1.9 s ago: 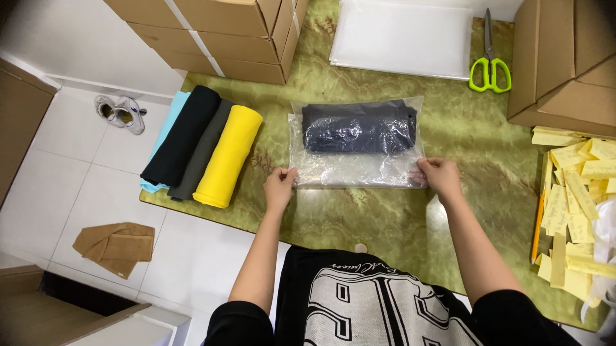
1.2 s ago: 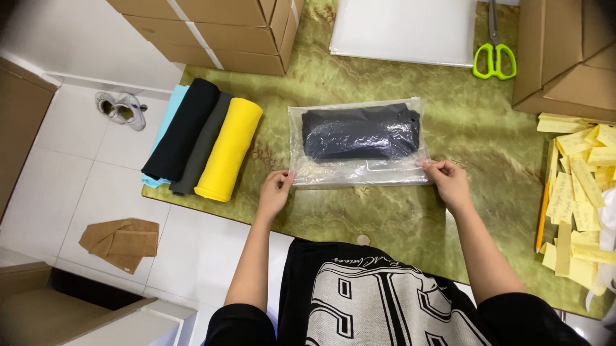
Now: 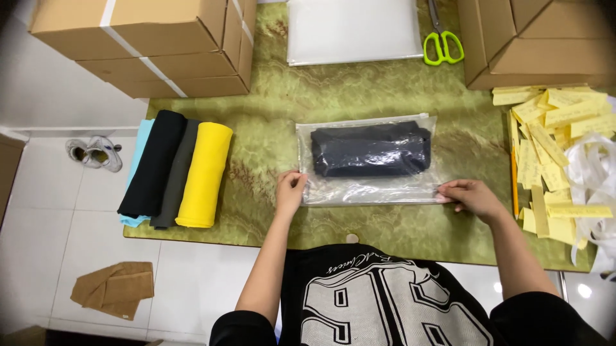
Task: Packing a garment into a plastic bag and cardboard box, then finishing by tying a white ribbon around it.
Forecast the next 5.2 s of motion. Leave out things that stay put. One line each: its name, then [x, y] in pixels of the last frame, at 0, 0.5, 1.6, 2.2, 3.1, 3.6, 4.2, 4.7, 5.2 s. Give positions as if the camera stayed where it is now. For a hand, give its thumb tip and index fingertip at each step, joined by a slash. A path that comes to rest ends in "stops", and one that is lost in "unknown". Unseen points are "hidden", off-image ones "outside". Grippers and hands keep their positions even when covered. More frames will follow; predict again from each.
brown cardboard mailer box: hidden hidden outside hidden [365, 4] [376, 68] [374, 47] [349, 26] [355, 48]
left hand: [305, 176]/[302, 175] [310, 135]/[306, 127] outside outside [278, 86]/[257, 76] [289, 100]/[279, 96] [280, 104]/[276, 104] [272, 115]/[275, 120] [305, 165]/[308, 155]
right hand: [442, 191]/[441, 188] [483, 137]/[476, 135] unknown

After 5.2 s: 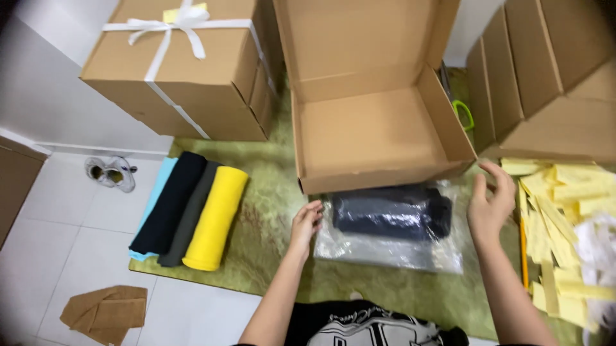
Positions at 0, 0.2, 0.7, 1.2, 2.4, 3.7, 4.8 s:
dark garment in clear plastic bag: [390, 225] [390, 225] [384, 222] [410, 258] [405, 183] [362, 137] hidden
brown cardboard mailer box: [375, 111] [375, 111] [367, 123] [366, 132] [364, 101] [365, 93] [369, 151]
left hand: [316, 212]/[320, 202] [314, 193]/[318, 187] [315, 195]/[310, 183] [323, 206]/[314, 189] [348, 172]/[330, 158] [293, 172]/[288, 162] [270, 189]/[274, 183]
right hand: [481, 176]/[482, 163] [467, 222]/[475, 211] [440, 251]/[441, 250] [486, 308]/[489, 298] [462, 177]/[470, 170] [433, 24]/[448, 15] [449, 224]/[445, 214]

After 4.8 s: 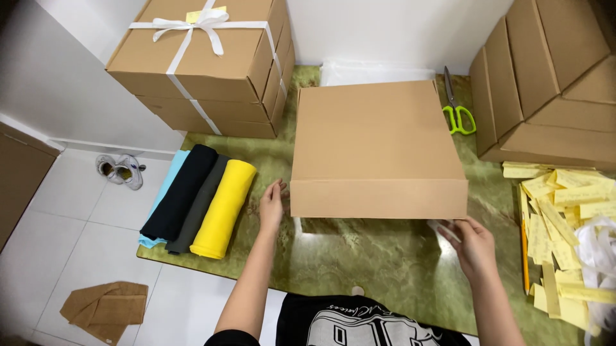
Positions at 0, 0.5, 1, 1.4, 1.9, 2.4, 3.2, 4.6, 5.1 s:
brown cardboard mailer box: [377, 149] [376, 146] [374, 153] [383, 152] [394, 136] [394, 127] [392, 133] [392, 194] [391, 195]
left hand: [279, 184]/[283, 179] [304, 177]/[291, 172] [309, 178]/[296, 179] [267, 168]/[284, 164] [251, 158]/[268, 143] [252, 155]/[264, 138] [250, 154]/[256, 129] [329, 201]/[318, 183] [436, 223]/[444, 211]
right hand: [454, 223]/[450, 214] [462, 191]/[470, 181] [441, 183]/[446, 182] [514, 181]/[471, 172] [516, 157]/[527, 131] [531, 129]/[542, 106] [541, 122]/[546, 96] [468, 227]/[476, 222] [483, 255]/[486, 248]

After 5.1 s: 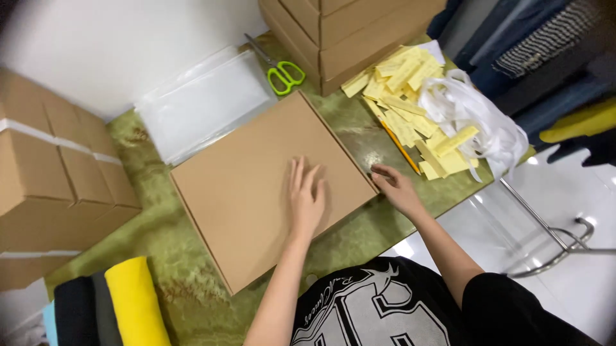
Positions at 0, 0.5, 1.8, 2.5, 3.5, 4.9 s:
white ribbon: hidden hidden [399, 127] [369, 136] [382, 134] [288, 319]
left hand: [322, 181]/[321, 166] [388, 179]/[378, 171] [361, 140]/[363, 138] [314, 172]/[312, 163] [292, 163]/[299, 166] [265, 328]/[273, 315]
right hand: [373, 175]/[373, 166] [465, 167]/[481, 158] [391, 166]/[381, 159] [440, 78]/[425, 81] [467, 66]/[461, 80] [297, 318]/[286, 280]

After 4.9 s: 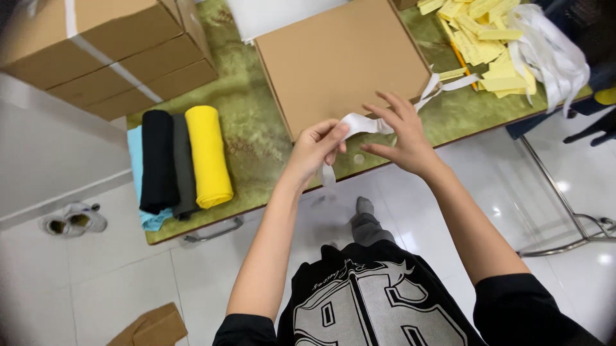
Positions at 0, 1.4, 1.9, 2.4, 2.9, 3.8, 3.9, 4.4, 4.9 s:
white ribbon: [364, 125] [369, 169] [374, 157] [347, 162] [339, 167] [368, 119] [373, 106] [354, 66] [345, 69]
left hand: [345, 125]/[349, 125] [358, 174]/[360, 172] [342, 164]/[339, 159] [355, 160]/[351, 152] [344, 165]/[340, 160] [313, 130]/[298, 146] [308, 119]/[295, 135] [281, 91]/[276, 103] [268, 93]/[269, 96]
right hand: [361, 146]/[363, 104] [386, 156]/[387, 168] [416, 145]/[415, 156] [362, 151]/[353, 154] [346, 157]/[349, 170] [430, 97]/[437, 103] [441, 83]/[446, 88] [424, 35]/[428, 42] [413, 34]/[411, 46]

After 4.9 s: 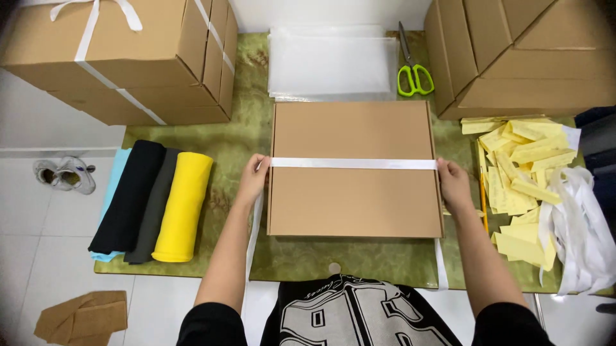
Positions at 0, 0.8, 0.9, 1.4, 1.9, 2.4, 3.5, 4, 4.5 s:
brown cardboard mailer box: [354, 169] [349, 179] [350, 184] [365, 177] [359, 129] [354, 116] stops
white ribbon: [354, 163] [348, 170] [348, 172] [343, 142] [250, 215] [267, 203] [343, 178] [335, 179] [342, 177]
left hand: [268, 157]/[269, 159] [261, 174]/[264, 177] [257, 178]/[259, 181] [239, 184]/[246, 180] [242, 163]/[243, 166] [254, 164]/[258, 163] [344, 177]/[342, 180] [342, 181]/[342, 186] [337, 193]/[342, 185]
right hand: [437, 157]/[431, 167] [431, 165]/[420, 171] [432, 167]/[418, 176] [443, 161]/[439, 160] [443, 145]/[443, 144] [427, 153]/[422, 161] [339, 187]/[342, 185] [329, 177]/[334, 171] [339, 174]/[341, 171]

